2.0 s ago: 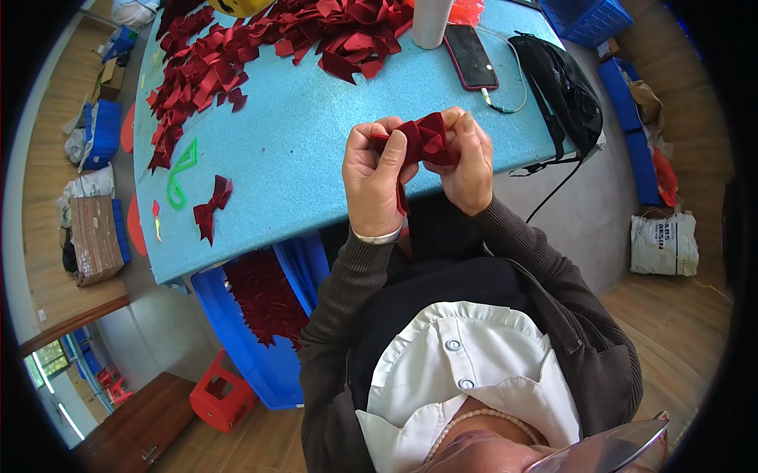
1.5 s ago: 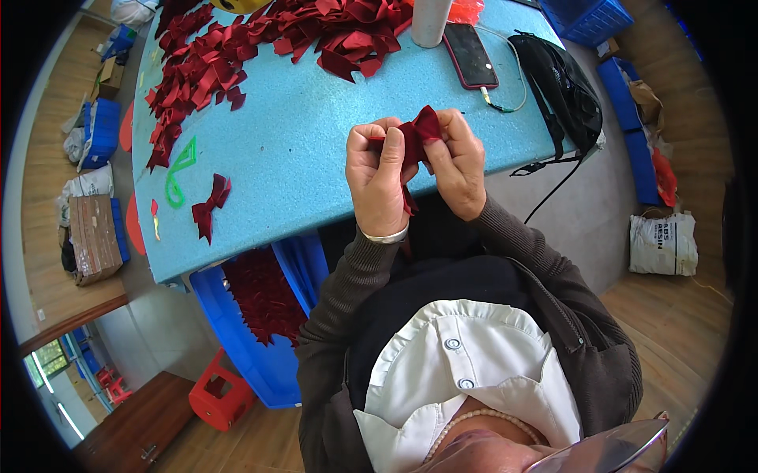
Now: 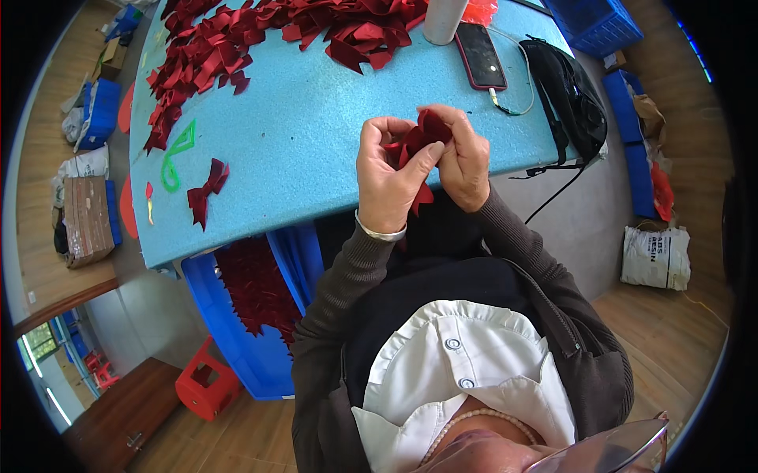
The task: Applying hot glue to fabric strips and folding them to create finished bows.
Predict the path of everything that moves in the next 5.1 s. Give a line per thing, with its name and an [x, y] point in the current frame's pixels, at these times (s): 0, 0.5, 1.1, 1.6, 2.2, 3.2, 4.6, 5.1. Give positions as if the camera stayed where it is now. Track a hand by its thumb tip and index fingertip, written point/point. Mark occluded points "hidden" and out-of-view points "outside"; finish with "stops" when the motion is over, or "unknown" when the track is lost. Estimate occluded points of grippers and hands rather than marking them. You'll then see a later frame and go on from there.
dark red velvet ribbon bow: [419, 141] [430, 128] [417, 147] [420, 147] [417, 149] [307, 278] [387, 160] [389, 151]
left hand: [433, 143]/[410, 130] [394, 161]/[389, 155] [393, 171]/[387, 152] [403, 167]/[392, 148] [403, 171]/[394, 152] [278, 297]/[263, 295] [366, 164]/[373, 148] [367, 151]/[368, 134]
right hand: [442, 125]/[438, 105] [449, 117]/[437, 104] [434, 134]/[419, 120] [434, 132]/[421, 122] [429, 139]/[416, 130] [319, 261]/[318, 230] [410, 146]/[400, 135] [423, 135]/[417, 123]

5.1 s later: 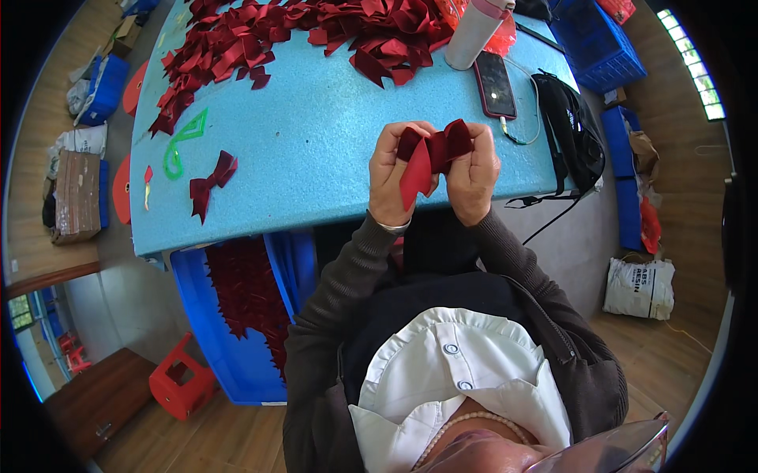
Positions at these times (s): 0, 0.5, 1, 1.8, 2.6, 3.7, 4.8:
dark red velvet ribbon bow: [432, 149] [422, 131] [427, 131] [413, 138] [418, 147] [445, 150] [430, 148]
left hand: [417, 145]/[418, 131] [418, 134]/[414, 121] [418, 131]/[415, 123] [395, 136]/[399, 129] [397, 134]/[409, 134] [430, 131]/[437, 137] [425, 141]/[419, 134]
right hand: [460, 140]/[456, 129] [431, 163]/[433, 153] [442, 168]/[437, 155] [450, 155]/[450, 146] [444, 164]/[447, 160] [473, 142]/[463, 121] [466, 142]/[468, 137]

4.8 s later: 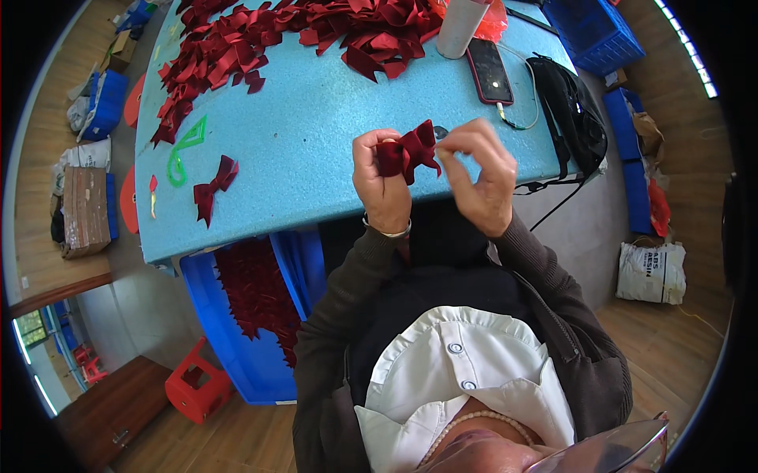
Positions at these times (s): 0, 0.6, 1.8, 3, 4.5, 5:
dark red velvet ribbon bow: [407, 153] [400, 157] [406, 171] [407, 158] [423, 156] [418, 151]
left hand: [401, 146]/[395, 139] [407, 152]/[392, 145] [409, 172]/[396, 152] [409, 153]/[393, 146] [407, 149]/[402, 144] [396, 142]/[404, 141]
right hand: [443, 145]/[445, 139] [412, 159]/[414, 151] [432, 160]/[420, 148] [418, 171]/[426, 170] [452, 164]/[454, 137] [443, 161]/[443, 134]

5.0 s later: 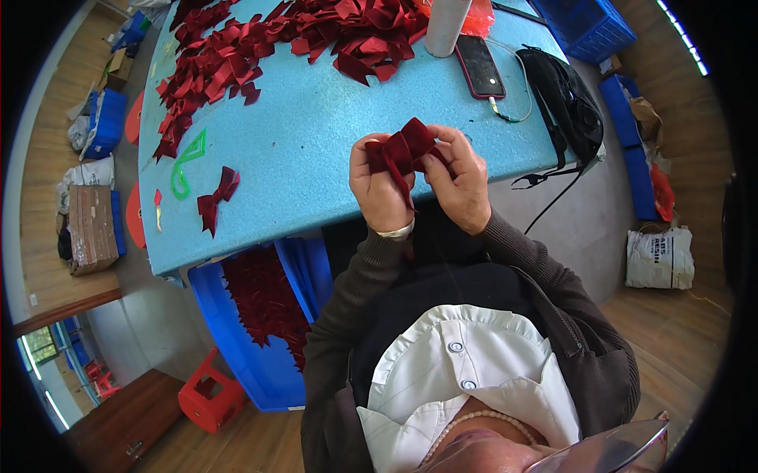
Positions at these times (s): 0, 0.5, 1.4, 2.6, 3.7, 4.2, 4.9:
dark red velvet ribbon bow: [400, 151] [402, 153] [400, 159] [407, 163] [399, 155] [400, 157] [410, 170]
left hand: [378, 144]/[386, 142] [383, 146]/[390, 143] [382, 151]/[387, 148] [382, 145]/[388, 144] [387, 140]/[393, 139] [377, 143]/[389, 142] [394, 153]/[405, 160]
right hand: [427, 160]/[425, 133] [421, 151]/[418, 121] [420, 148]/[405, 120] [424, 144]/[409, 137] [423, 142]/[392, 126] [428, 150]/[414, 133] [442, 152]/[424, 139]

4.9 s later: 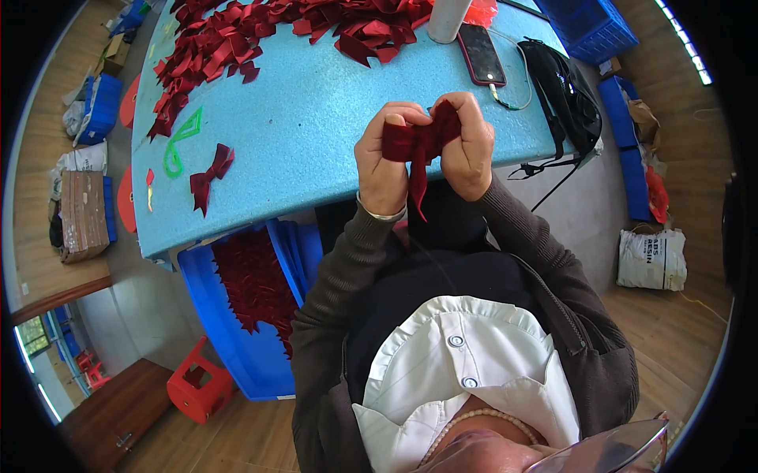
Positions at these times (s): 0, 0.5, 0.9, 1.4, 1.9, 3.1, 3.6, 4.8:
dark red velvet ribbon bow: [422, 140] [414, 135] [362, 64] [366, 94] [369, 299] [355, 71] stops
left hand: [405, 119]/[416, 127] [396, 119]/[410, 117] [350, 55]/[366, 50] [290, 56]/[340, 64] [256, 284]/[335, 273] [317, 47]/[353, 59] [294, 53]/[330, 59] [293, 38]/[336, 53]
right hand: [456, 123]/[438, 107] [444, 122]/[433, 103] [401, 63]/[383, 40] [414, 71]/[401, 50] [400, 257]/[389, 243] [368, 49]/[363, 63] [387, 57]/[372, 52] [367, 40]/[362, 55]

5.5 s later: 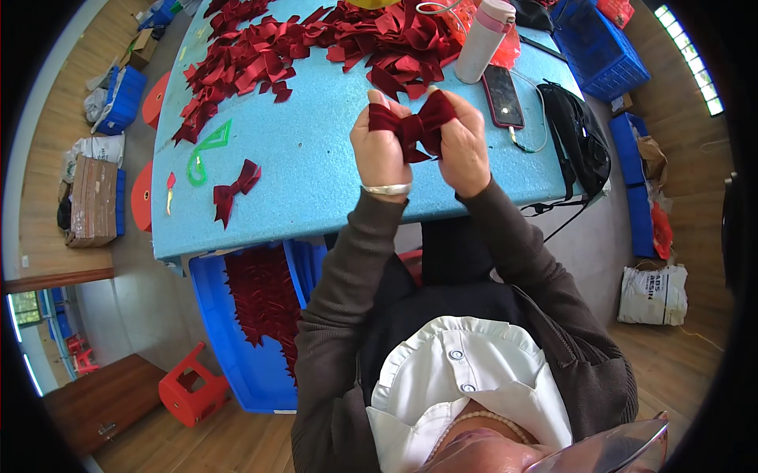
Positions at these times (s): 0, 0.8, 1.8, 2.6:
dark red velvet ribbon bow: [412, 128] [411, 129] [423, 109] [423, 124]
left hand: [365, 98]/[393, 117] [380, 97]/[405, 123] [359, 69]/[399, 92] [375, 85]/[412, 109]
right hand: [438, 111]/[424, 106] [426, 108]/[412, 112] [452, 83]/[433, 85] [439, 96]/[425, 115]

